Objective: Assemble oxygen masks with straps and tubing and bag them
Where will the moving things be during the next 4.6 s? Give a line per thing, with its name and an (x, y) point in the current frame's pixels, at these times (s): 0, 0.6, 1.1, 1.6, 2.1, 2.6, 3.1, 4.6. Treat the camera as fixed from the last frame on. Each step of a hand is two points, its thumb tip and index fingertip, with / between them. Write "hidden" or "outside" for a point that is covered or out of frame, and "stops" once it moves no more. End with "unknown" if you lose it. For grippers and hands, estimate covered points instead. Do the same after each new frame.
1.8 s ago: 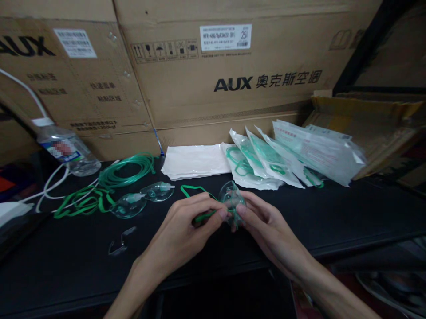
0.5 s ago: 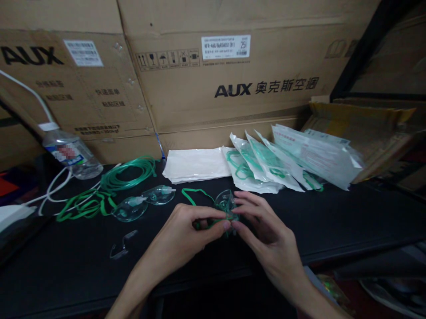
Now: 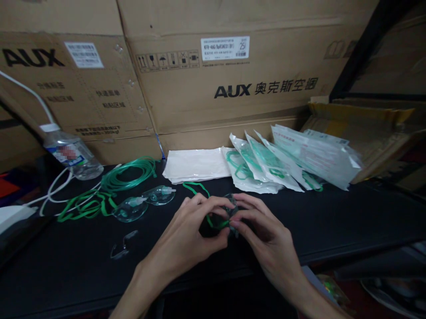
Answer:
clear oxygen mask: (230, 211) (227, 211) (218, 208) (230, 208) (234, 210) (224, 248) (223, 239) (233, 211)
green elastic strap: (205, 202) (206, 204) (205, 207) (214, 221) (210, 218) (186, 235) (189, 241) (202, 228)
left hand: (220, 228)/(233, 210) (222, 225)/(229, 218) (214, 217)/(218, 212) (204, 207)/(203, 196) (213, 202)/(220, 192) (204, 207)/(205, 208) (208, 214)/(217, 205) (214, 200)/(197, 207)
right hand: (234, 220)/(230, 223) (238, 216)/(233, 221) (244, 209)/(243, 216) (228, 220)/(223, 206) (234, 220)/(226, 210) (224, 267)/(214, 251) (222, 250)/(215, 239) (235, 221)/(226, 206)

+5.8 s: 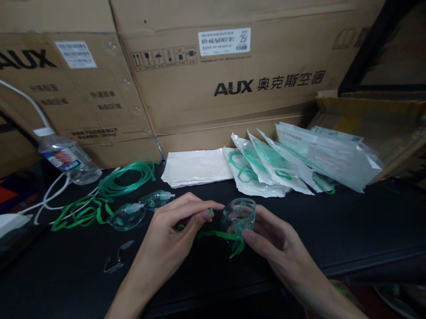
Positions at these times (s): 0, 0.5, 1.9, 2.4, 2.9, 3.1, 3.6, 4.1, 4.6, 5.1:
clear oxygen mask: (238, 220) (238, 219) (225, 231) (228, 235) (223, 226) (222, 226) (245, 215) (256, 211) stops
green elastic strap: (212, 232) (205, 227) (215, 217) (214, 229) (223, 231) (226, 229) (214, 226) (225, 241) (217, 249) (218, 253)
coiled green oxygen tubing: (126, 178) (126, 178) (126, 178) (126, 178) (126, 178) (126, 178) (126, 178) (126, 178) (128, 176) (125, 167)
left hand: (210, 211)/(224, 210) (213, 216)/(222, 214) (220, 221)/(227, 207) (222, 244)/(234, 226) (217, 239)/(228, 226) (218, 240)/(229, 226) (220, 239)/(219, 204) (114, 179)/(121, 178) (127, 170)/(124, 164) (117, 152)/(114, 148)
right hand: (240, 233)/(232, 211) (238, 233)/(233, 209) (242, 246)/(222, 215) (230, 230)/(226, 234) (255, 228)/(252, 233) (265, 228)/(264, 235) (241, 214)/(236, 204) (255, 209)/(253, 203) (252, 211)/(249, 208) (255, 213)/(248, 208)

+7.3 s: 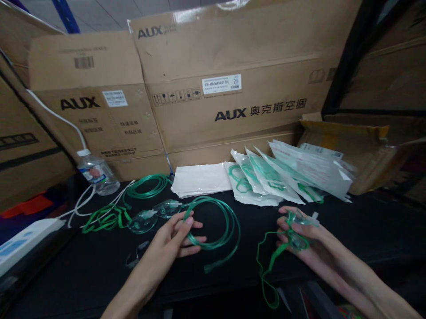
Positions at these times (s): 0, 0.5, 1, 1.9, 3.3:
clear oxygen mask: (298, 231) (292, 262) hidden hidden (260, 251)
green elastic strap: (267, 269) (274, 300) (286, 304) hidden (266, 288)
coiled green oxygen tubing: (210, 225) (216, 230) (222, 232) (221, 238) (207, 241)
left hand: (193, 220)/(195, 214) (185, 218)/(197, 207) (193, 217)/(198, 207) (203, 254)/(207, 256) (213, 252)/(223, 250)
right hand: (291, 219)/(283, 210) (261, 259)/(250, 264) (253, 264)/(245, 268) (246, 271)/(239, 274) (241, 265)/(239, 255)

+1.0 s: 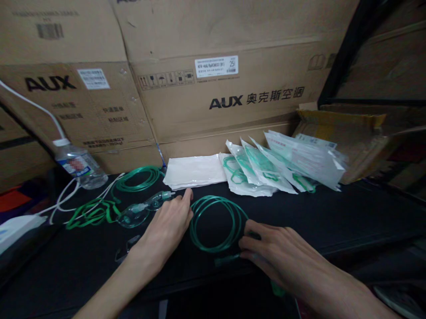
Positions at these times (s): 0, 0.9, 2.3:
green elastic strap: (278, 289) hidden (259, 276)
coiled green oxygen tubing: (216, 223) (214, 229) (201, 232)
left hand: (186, 209)/(192, 199) (196, 246)/(201, 248) (207, 243)/(217, 241)
right hand: (247, 253)/(239, 257) (239, 260)/(233, 263) (235, 255)/(233, 245)

